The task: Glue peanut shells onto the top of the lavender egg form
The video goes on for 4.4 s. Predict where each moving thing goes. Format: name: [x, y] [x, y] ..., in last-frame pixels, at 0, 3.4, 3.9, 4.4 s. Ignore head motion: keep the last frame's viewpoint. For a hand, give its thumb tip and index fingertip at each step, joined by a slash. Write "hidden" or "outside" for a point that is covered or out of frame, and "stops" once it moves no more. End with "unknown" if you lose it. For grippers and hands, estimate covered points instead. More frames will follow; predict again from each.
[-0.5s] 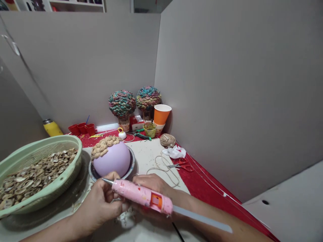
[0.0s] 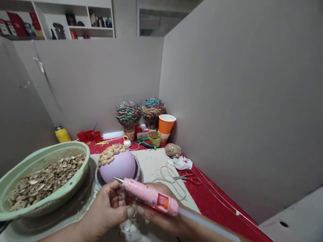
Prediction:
peanut shell piece: [132, 206] [133, 199] [134, 203] [131, 195]
left hand: [137, 214]/[132, 192] [133, 199]/[131, 189] [135, 205]/[131, 195] [131, 196]/[129, 186]

